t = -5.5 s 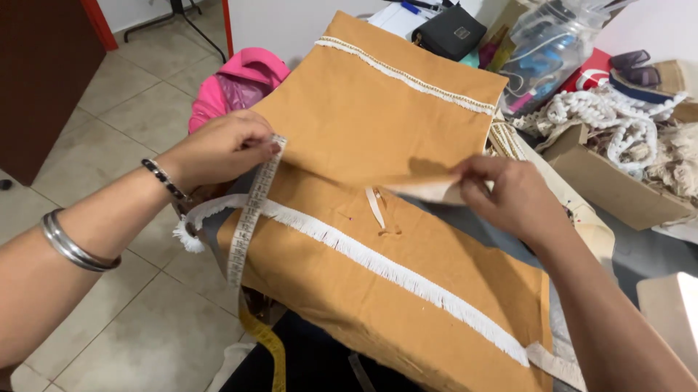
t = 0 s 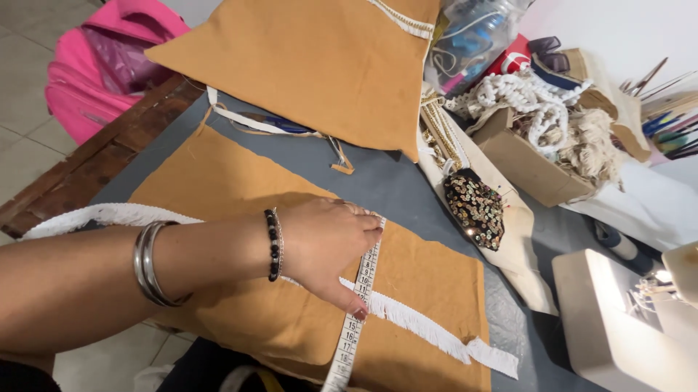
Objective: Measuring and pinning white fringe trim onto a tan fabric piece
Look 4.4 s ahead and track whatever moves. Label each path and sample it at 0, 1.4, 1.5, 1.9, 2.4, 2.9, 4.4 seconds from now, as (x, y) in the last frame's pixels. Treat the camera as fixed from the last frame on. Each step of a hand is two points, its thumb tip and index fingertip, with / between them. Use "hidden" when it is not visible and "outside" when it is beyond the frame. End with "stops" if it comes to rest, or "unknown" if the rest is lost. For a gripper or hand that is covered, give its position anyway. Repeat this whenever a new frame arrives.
pink-headed sewing pin: hidden hidden hidden hidden (405, 273) (393, 276) (391, 276)

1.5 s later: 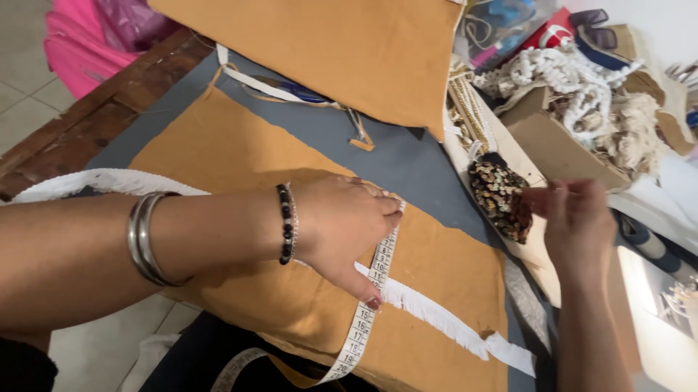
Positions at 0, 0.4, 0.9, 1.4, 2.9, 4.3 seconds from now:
pink-headed sewing pin: hidden hidden (420, 262) (408, 265) (405, 264) (411, 270)
right hand: (556, 185)/(555, 189) (437, 254)/(428, 245) (439, 276)/(431, 263) (421, 282)/(416, 270) (420, 280)/(413, 269) (453, 263)/(442, 256)

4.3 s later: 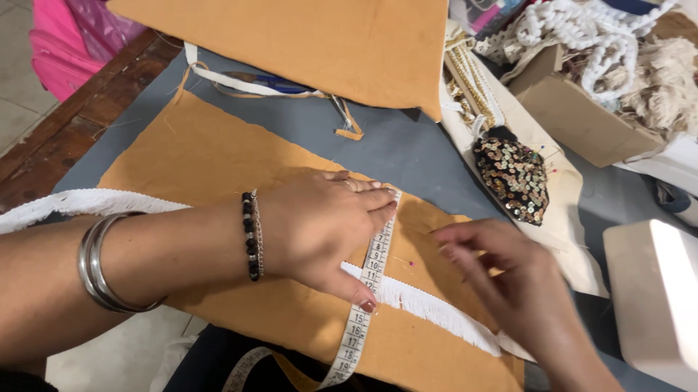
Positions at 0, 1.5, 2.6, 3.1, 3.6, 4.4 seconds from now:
white and yellow measuring tape: (357, 324) (422, 334) (483, 327) (465, 331) (463, 342) (469, 343)
left hand: (370, 308)/(394, 204) (427, 189)/(420, 198) (492, 347)/(493, 279) (494, 334)/(491, 260) (491, 324)/(491, 251) (459, 260)/(466, 264)
right hand: (449, 254)/(438, 246) outside unknown

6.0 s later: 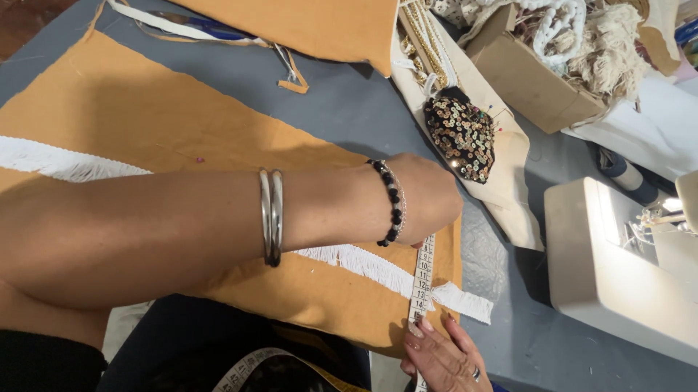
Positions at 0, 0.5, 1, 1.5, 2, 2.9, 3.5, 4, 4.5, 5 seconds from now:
white and yellow measuring tape: (420, 296) (418, 301) (412, 327) (409, 333) (412, 331) stops
left hand: (409, 239)/(415, 227) (414, 224)/(420, 224) (424, 231)/(415, 216) (425, 268)/(420, 226) (423, 289)/(410, 234) (424, 290)/(417, 237) (423, 288)/(408, 237) (425, 291)/(412, 234) (425, 290)/(430, 231) (430, 287)/(439, 236)
right hand: (448, 320)/(416, 322) (411, 381)/(399, 357) (493, 140)/(487, 127) (491, 145)/(488, 146) (511, 180)/(506, 181) (459, 267)/(449, 257) (458, 270)/(446, 257) (459, 270)/(445, 262) (453, 269)/(445, 261) (453, 265)/(447, 260)

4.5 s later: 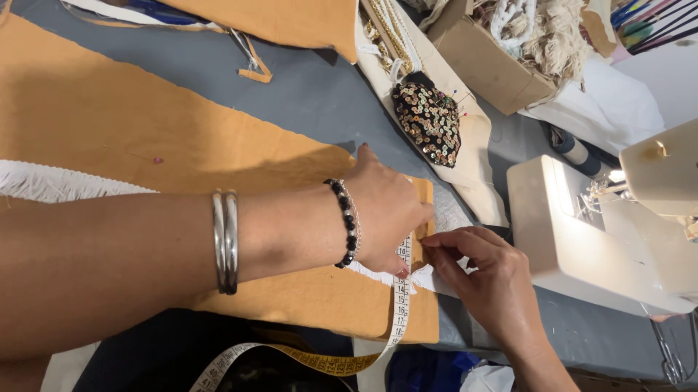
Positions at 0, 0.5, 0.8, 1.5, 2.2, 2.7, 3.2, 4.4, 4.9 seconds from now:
white and yellow measuring tape: (400, 319) (399, 318) (399, 318) (373, 314) (373, 321) (373, 320) (372, 322) (267, 345) outside
pale-headed sewing pin: (419, 242) (421, 240) (421, 239) (421, 241) (419, 241) (413, 240) (429, 253) stops
left hand: (408, 276)/(408, 218) (413, 273)/(417, 222) (412, 273)/(413, 223) (393, 271)/(387, 222) (384, 294)/(409, 250) (384, 294)/(405, 257) (384, 294)/(403, 239) (417, 307)/(416, 304) outside
right hand: (433, 253)/(424, 246) (432, 249)/(427, 245) (433, 248)/(428, 245) (430, 247)/(427, 245) (431, 244)/(426, 243) (424, 244)/(420, 239) (434, 235)/(439, 239) unknown

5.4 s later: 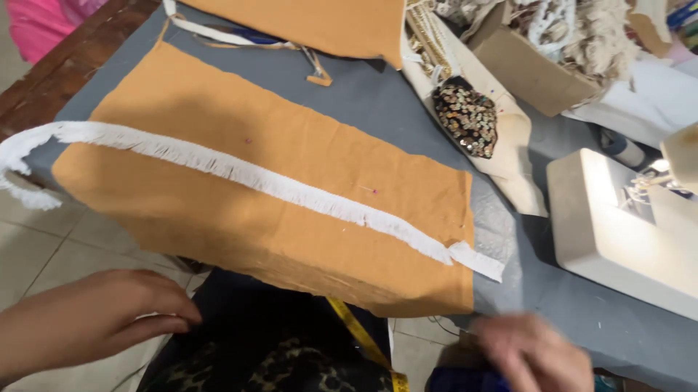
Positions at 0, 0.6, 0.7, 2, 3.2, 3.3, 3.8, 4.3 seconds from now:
white fringe trim: (242, 171) (268, 195) (273, 199) (260, 228) (257, 183) (258, 171) (256, 169) (250, 173)
left hand: (182, 324)/(197, 324) (224, 172)/(207, 166) (225, 174)/(203, 171) (166, 190)/(163, 190) unknown
right hand: (495, 345)/(483, 340) (481, 266)/(475, 267) (489, 270)/(477, 267) (524, 293)/(503, 294) (474, 236)/(473, 231) stops

